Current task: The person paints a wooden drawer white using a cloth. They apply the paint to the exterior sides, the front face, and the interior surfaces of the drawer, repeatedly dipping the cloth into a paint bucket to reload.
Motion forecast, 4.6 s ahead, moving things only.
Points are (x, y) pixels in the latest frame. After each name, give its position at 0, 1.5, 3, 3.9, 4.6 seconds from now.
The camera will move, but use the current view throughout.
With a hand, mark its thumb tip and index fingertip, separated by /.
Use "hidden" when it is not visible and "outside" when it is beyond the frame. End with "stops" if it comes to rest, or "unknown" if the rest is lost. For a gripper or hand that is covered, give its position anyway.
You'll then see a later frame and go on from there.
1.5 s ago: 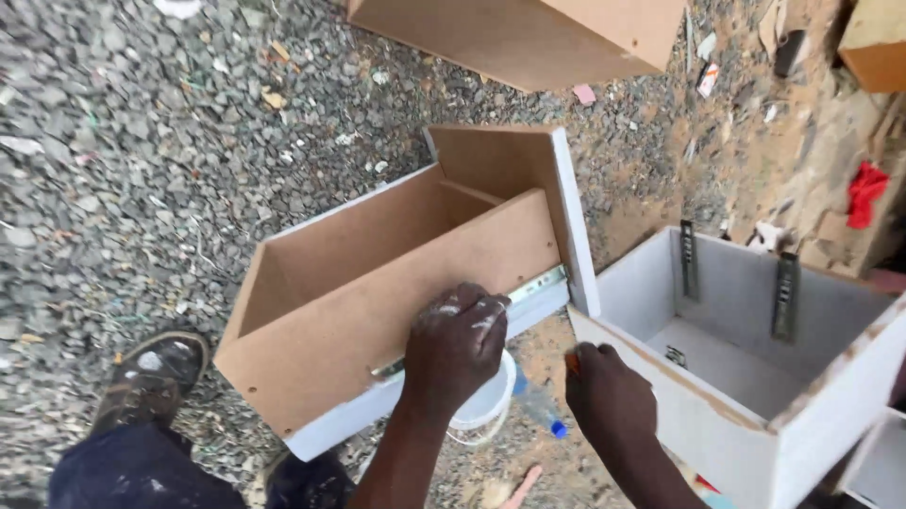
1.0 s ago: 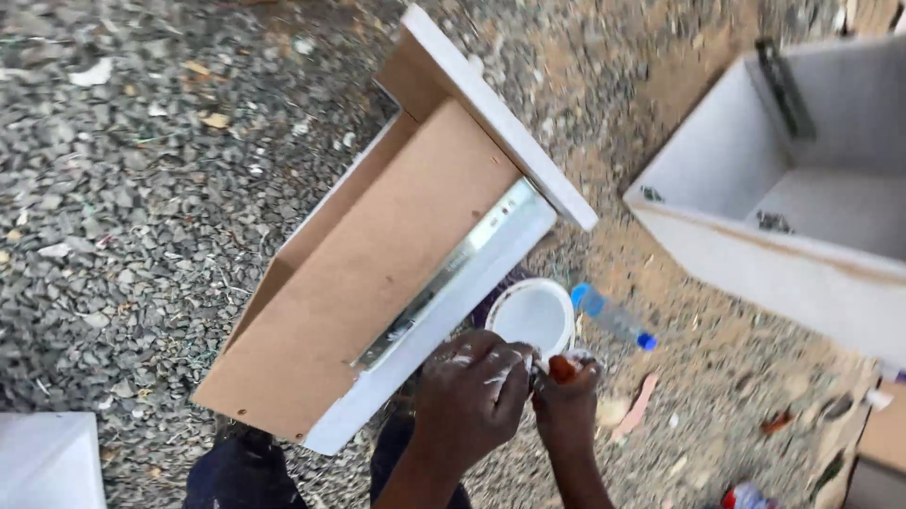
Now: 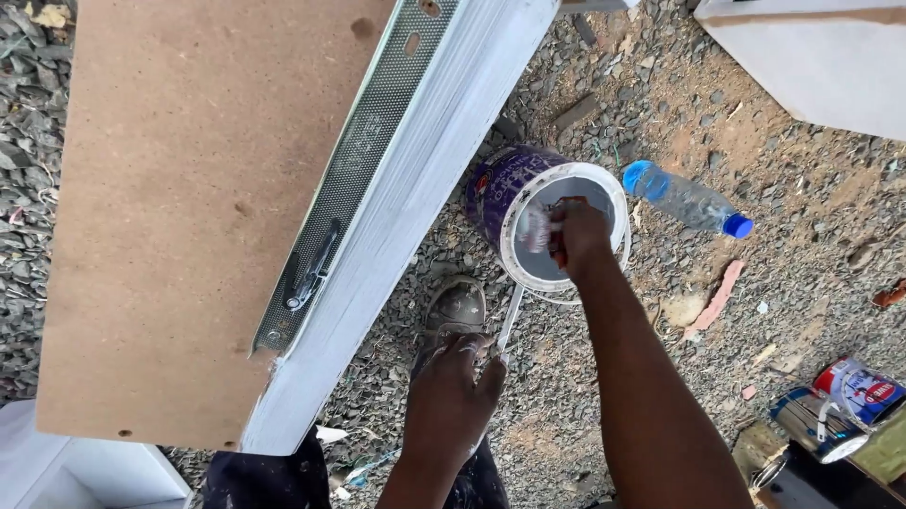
wooden drawer with metal slide: (255, 205) (318, 124) (136, 96) (97, 84) (118, 77)
paint-soaked orange cloth: (545, 230) (457, 425) (509, 230) (548, 169) (388, 319)
left hand: (497, 367)/(486, 342) (168, 103)/(156, 181) (400, 198)/(376, 192) (398, 191)/(386, 193) (420, 150)/(418, 161)
right hand: (563, 211)/(550, 216) (504, 428)/(462, 378) (497, 256)/(511, 234) (556, 182)/(551, 172) (389, 359)/(391, 344)

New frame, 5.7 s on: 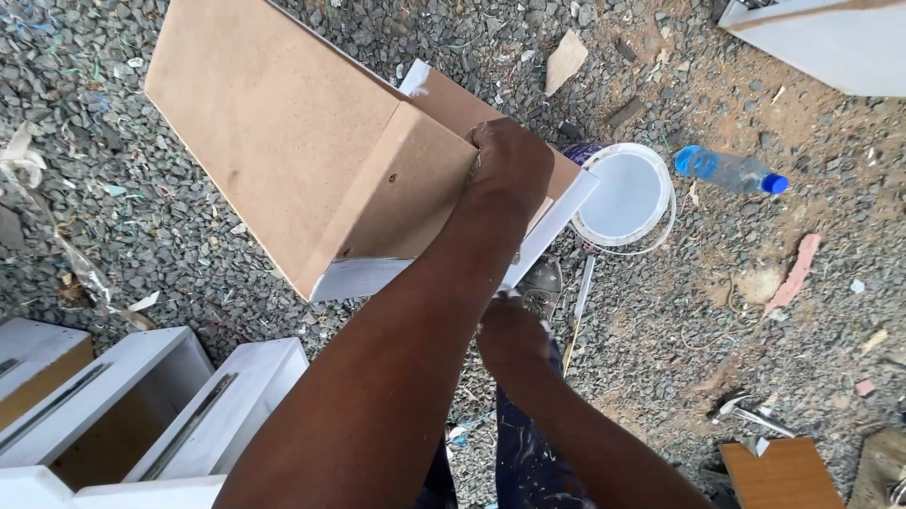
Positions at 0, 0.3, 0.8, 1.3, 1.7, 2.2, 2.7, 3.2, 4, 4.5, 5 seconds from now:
wooden drawer with metal slide: (354, 156) (352, 153) (343, 147) (348, 154) (378, 140) (400, 142) (414, 144) (421, 144) (445, 140) (403, 146) (365, 153)
paint-soaked orange cloth: (504, 297) (530, 258) (577, 188) (610, 173) (611, 227) (597, 235) (534, 298) (652, 192) (602, 213) (520, 288) (512, 259)
left hand: (515, 166)/(512, 167) (516, 164)/(515, 163) (514, 161)/(513, 166) (506, 176)/(503, 174) (502, 172)/(495, 170) (499, 162)/(488, 160) (499, 158)/(483, 154) (505, 172)/(472, 163) (520, 179)/(478, 174) (505, 174)/(484, 170) (510, 157)/(506, 165)
right hand: (489, 310)/(499, 314) (520, 270)/(525, 281) (569, 210)/(574, 214) (614, 182)/(611, 183) (619, 227)/(613, 225) (596, 228)/(596, 226) (536, 293)/(543, 295) (656, 186)/(663, 176) (621, 203)/(602, 208) (513, 295)/(517, 303) (491, 290)/(515, 280)

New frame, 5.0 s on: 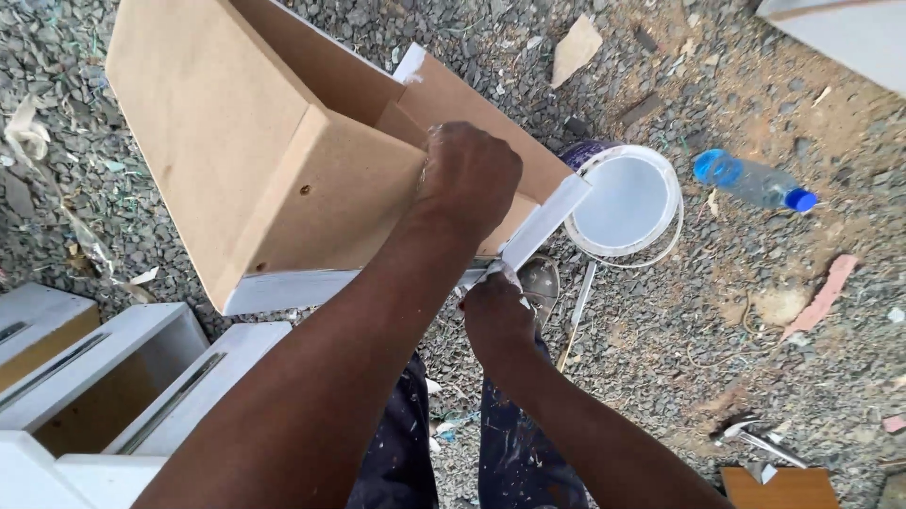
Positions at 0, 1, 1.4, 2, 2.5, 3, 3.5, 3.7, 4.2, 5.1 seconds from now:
wooden drawer with metal slide: (326, 163) (331, 156) (336, 145) (373, 218) (407, 159) (398, 132) (396, 163) (406, 168) (424, 172) (402, 158)
paint-soaked orange cloth: (493, 279) (500, 299) (546, 277) (581, 329) (646, 297) (666, 260) (621, 180) (623, 183) (625, 206) (401, 226)
left hand: (483, 173)/(477, 182) (477, 184)/(446, 153) (479, 190)/(441, 148) (466, 225)/(429, 206) (345, 157)/(333, 220) (364, 196)/(382, 227) (373, 279)/(412, 251) (377, 275)/(413, 247) (377, 276)/(426, 259) (399, 284)/(437, 307)
right hand: (468, 309)/(494, 301) (516, 318)/(506, 287) (554, 277)/(548, 275) (602, 335)/(603, 317) (654, 301)/(682, 302) (657, 264)/(682, 263) (621, 172)/(621, 184) (620, 180)/(621, 186) (649, 191)/(635, 195) (403, 236)/(409, 227)

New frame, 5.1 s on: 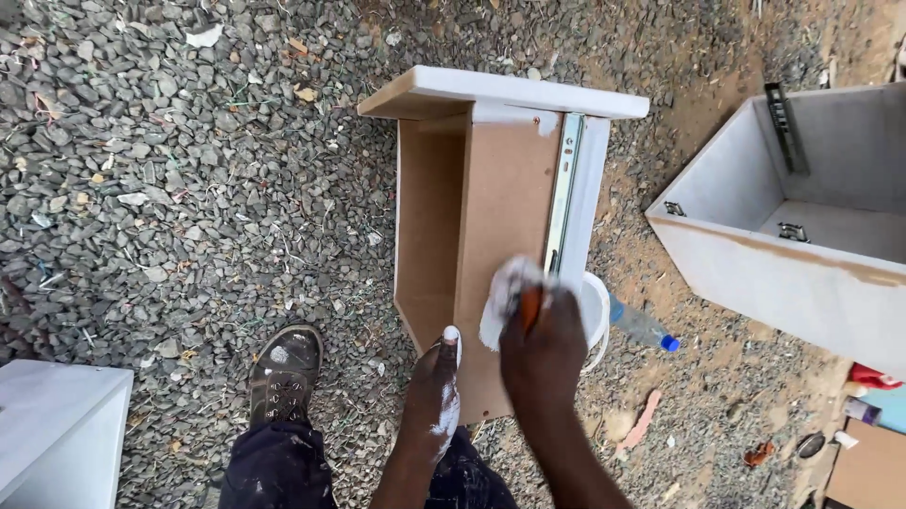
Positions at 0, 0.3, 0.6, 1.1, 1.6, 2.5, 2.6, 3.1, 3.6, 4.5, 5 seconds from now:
paint-soaked orange cloth: (521, 290) (518, 259) (527, 151) (530, 417) (518, 401) (527, 243) (515, 372) (519, 217) (481, 401) (507, 148) (504, 421)
left hand: (449, 338)/(466, 371) (444, 341)/(465, 357) (441, 330)/(463, 356) (447, 330)/(460, 355) (448, 331)/(458, 364) (455, 328)/(453, 370) (455, 324)/(454, 365) (463, 325)/(464, 368) (453, 338)/(463, 336) (468, 333)/(483, 355) (459, 329)/(476, 344)
right hand: (521, 299)/(529, 294) (519, 260)/(525, 266) (526, 179)/(538, 170) (527, 421)/(530, 427) (517, 396)/(524, 409) (522, 243)/(530, 256) (505, 367)/(516, 380) (503, 225)/(521, 226) (484, 377)/(498, 368) (507, 153)/(502, 140) (504, 432)/(505, 426)

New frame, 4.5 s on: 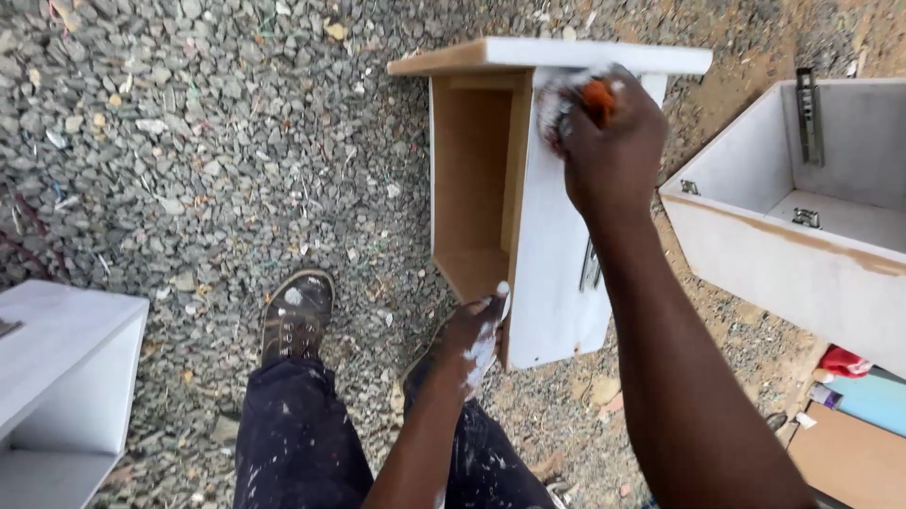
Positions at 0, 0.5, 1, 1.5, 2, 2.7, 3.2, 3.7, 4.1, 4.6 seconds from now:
wooden drawer with metal slide: (531, 198) (546, 187) (552, 188) (561, 200) (551, 198) (550, 198) (549, 177) (553, 187) (535, 184) (436, 176)
paint-soaked orange cloth: (578, 102) (530, 383) (555, 364) (685, 124) (660, 200) (573, 350) (516, 217) (599, 364) (699, 331) (651, 306)
left hand: (497, 295)/(509, 317) (489, 291)/(503, 306) (503, 294)/(513, 317) (512, 282)/(531, 310) (511, 281)/(528, 285) (507, 286)/(528, 285) (448, 285)/(487, 288) (487, 243)/(518, 238) (491, 229)/(491, 210) (498, 195)/(480, 231)
right hand: (576, 107)/(573, 92) (530, 393)/(531, 387) (555, 377)/(552, 384) (689, 141)/(687, 119) (661, 213)/(645, 216) (577, 360)/(567, 374) (516, 236)/(518, 225) (599, 379)/(594, 353) (714, 327)/(721, 320) (664, 313)/(665, 293)

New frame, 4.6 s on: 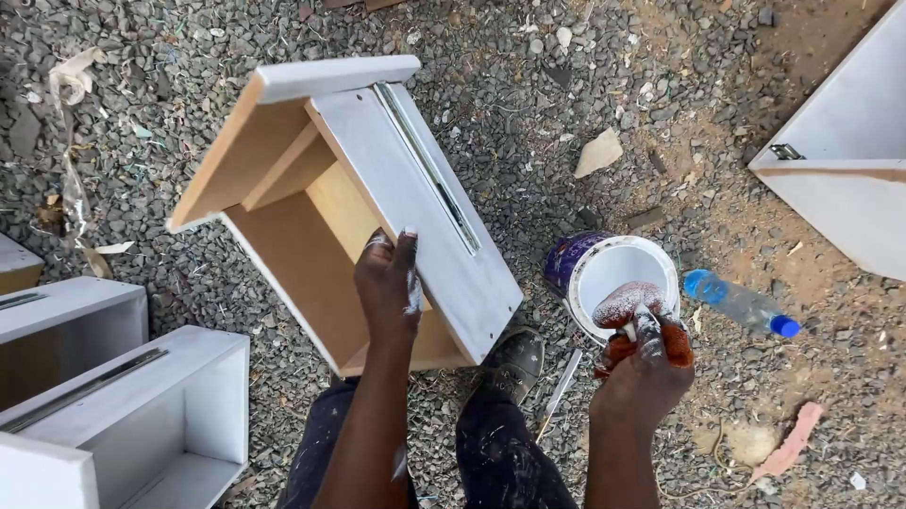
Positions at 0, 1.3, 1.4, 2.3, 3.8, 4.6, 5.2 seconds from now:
wooden drawer with metal slide: (354, 226) (429, 203) (429, 203) (429, 203) (394, 212) (356, 201) (375, 185)
paint-soaked orange cloth: (637, 320) (610, 282) (612, 279) (635, 322) (595, 281) (557, 219) (537, 173)
left hand: (413, 231)/(407, 265) (534, 356)/(522, 366) (530, 352)/(523, 355) (543, 359)/(550, 361) (504, 340)/(514, 337) (437, 289)/(455, 289) (475, 308)/(486, 308)
right hand: (654, 327)/(654, 302) (609, 286)/(614, 281) (613, 281)/(615, 276) (639, 307)/(634, 304) (603, 274)/(599, 276) (549, 225)/(555, 219) (535, 173)/(542, 175)

